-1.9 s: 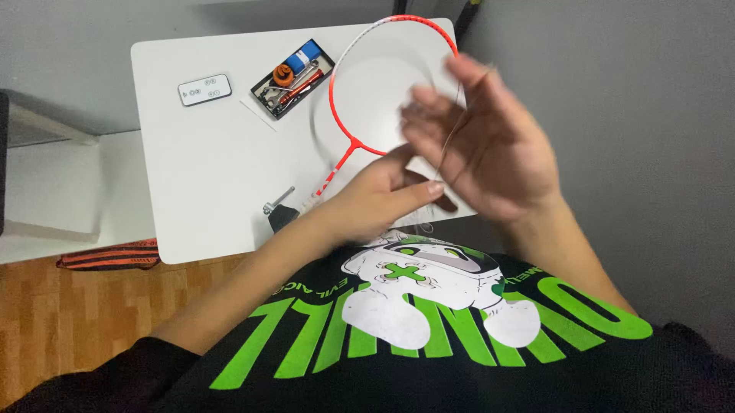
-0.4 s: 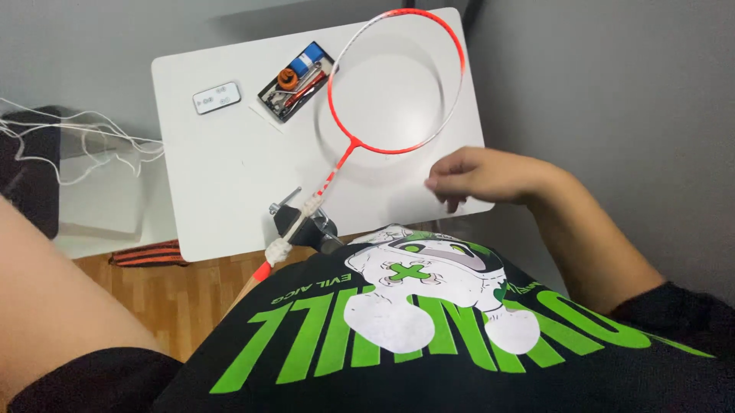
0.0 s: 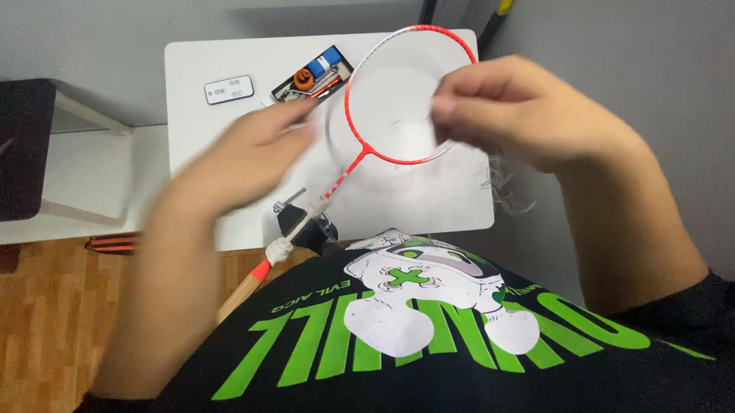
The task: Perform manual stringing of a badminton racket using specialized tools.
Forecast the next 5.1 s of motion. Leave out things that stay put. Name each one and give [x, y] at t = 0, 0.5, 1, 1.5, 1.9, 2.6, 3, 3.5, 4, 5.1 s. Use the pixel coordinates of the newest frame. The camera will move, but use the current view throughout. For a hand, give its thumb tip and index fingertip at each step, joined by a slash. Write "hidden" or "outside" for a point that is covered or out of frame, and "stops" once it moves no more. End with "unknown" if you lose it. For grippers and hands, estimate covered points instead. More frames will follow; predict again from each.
white racket string: [459, 149] [404, 129] [437, 159] [389, 88] [322, 113] [488, 119] [481, 184] [427, 151] [479, 106] [219, 117]
left hand: [321, 134]/[328, 117] [315, 89]/[321, 103] [353, 83]/[353, 100] [242, 38]/[245, 55] [146, 26]/[152, 53] [403, 161]/[413, 160] [476, 174]/[475, 169] [408, 150]/[411, 98] [317, 76]/[327, 96] [142, 10]/[157, 38]
right hand: [443, 98]/[437, 121] [495, 163]/[486, 186] [521, 121]/[498, 96] [606, 75]/[538, 74] [458, 214]/[441, 219] [485, 118]/[475, 138] [413, 165]/[408, 189] [438, 154]/[420, 96] [496, 128]/[477, 101] [440, 131]/[441, 92]

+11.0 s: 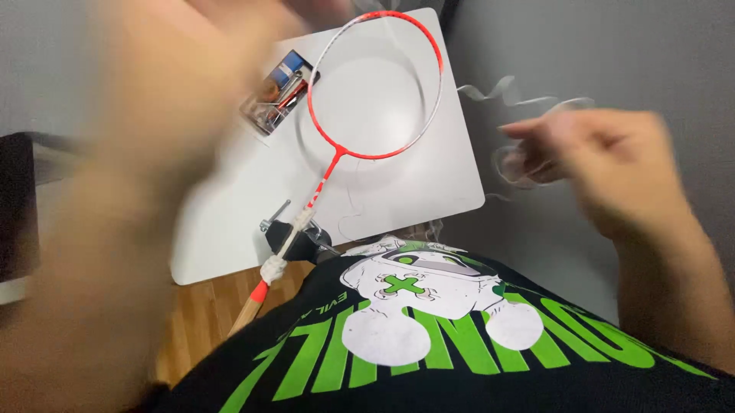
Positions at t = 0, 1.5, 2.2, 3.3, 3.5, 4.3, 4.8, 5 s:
white racket string: [505, 98] [505, 95] [365, 187] [374, 162] [380, 158] [363, 144] [389, 118] [424, 53]
left hand: [355, 77]/[370, 52] [233, 131]/[226, 127] [373, 188]/[371, 185] [372, 169]/[370, 168] [367, 171]/[357, 176] [319, 96]/[337, 99] [155, 97]/[177, 111] [153, 94]/[172, 108]
right hand: [529, 136]/[516, 151] [581, 76]/[584, 112] [372, 166]/[360, 134] [374, 164]/[375, 188] [413, 140]/[431, 158] [366, 117]/[364, 130] [431, 52]/[433, 72] [456, 46]/[456, 67]

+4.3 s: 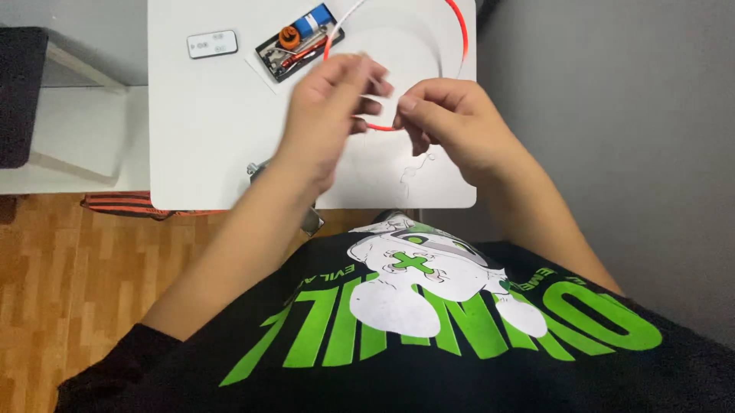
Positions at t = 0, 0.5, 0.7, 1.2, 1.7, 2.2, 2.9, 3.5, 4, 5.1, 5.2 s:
white racket string: [400, 128] [431, 104] [483, 39] [485, 43] [447, 57] [401, 1] [384, 44] [394, 87] [403, 89] [392, 99] [390, 93]
left hand: [363, 68]/[379, 75] [180, 40]/[202, 60] [179, 36]/[197, 56] [183, 5]/[202, 32] [251, 12]/[270, 38] [339, 20]/[357, 47] [358, 19]/[371, 24] [387, 25]/[395, 9] [390, 21]/[386, 30] [386, 28]/[377, 39] [379, 20]/[373, 32]
right hand: [409, 100]/[402, 114] [486, 39]/[484, 61] [511, 38]/[507, 60] [530, 46]/[528, 59] [492, 8]/[484, 3] outside [436, 4]/[428, 5] [422, 18]/[414, 10] [424, 23]/[418, 19] [408, 28]/[414, 40] [406, 27]/[408, 33]

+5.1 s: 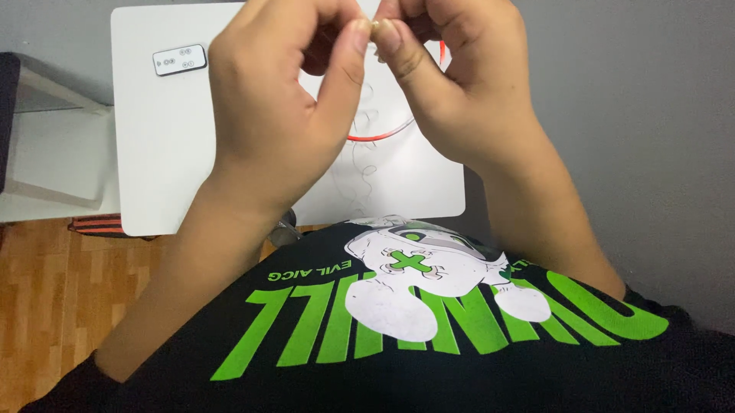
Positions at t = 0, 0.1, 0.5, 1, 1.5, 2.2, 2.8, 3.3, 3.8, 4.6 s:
white racket string: [367, 103] [365, 97] [370, 99] [374, 103] [363, 92] [392, 113] [396, 118] [392, 118] [398, 112] [393, 119]
left hand: [356, 32]/[348, 43] [349, 24]/[344, 37] [343, 34]/[350, 32] [342, 44]/[357, 36] [339, 22]/[347, 26] [363, 38]/[363, 35] [353, 45]/[364, 28] [349, 46]/[354, 57] [339, 10]/[343, 43] [352, 46]/[368, 37]
right hand: [380, 32]/[387, 44] [377, 30]/[381, 37] [382, 24]/[377, 20] [385, 37]/[376, 24] [383, 31]/[387, 23] [387, 23]/[397, 25] [400, 24]/[393, 28] [396, 35]/[390, 26] [390, 4]/[396, 20] [404, 24]/[394, 27]

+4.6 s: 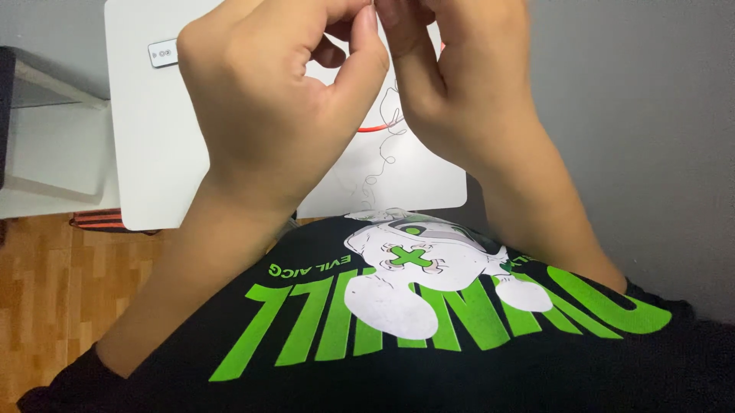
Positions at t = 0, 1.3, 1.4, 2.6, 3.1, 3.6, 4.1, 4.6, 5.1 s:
white racket string: [390, 109] [391, 118] [392, 116] [369, 84] [364, 116] [360, 145] [355, 143] [353, 93] [353, 115]
left hand: [346, 31]/[362, 22] [359, 26]/[351, 33] [354, 24]/[347, 32] [347, 7]/[357, 24] [353, 16]/[346, 30] [350, 29]/[344, 38] [351, 27]/[342, 38] outside/[335, 17] [326, 26]/[333, 21]
right hand: [401, 9]/[391, 12] [381, 19]/[393, 38] [379, 12]/[391, 28] [387, 4]/[387, 10] [377, 16]/[387, 17] [376, 22]/[386, 31] [385, 21]/[384, 23] [369, 8]/outside [366, 31]/[360, 19]

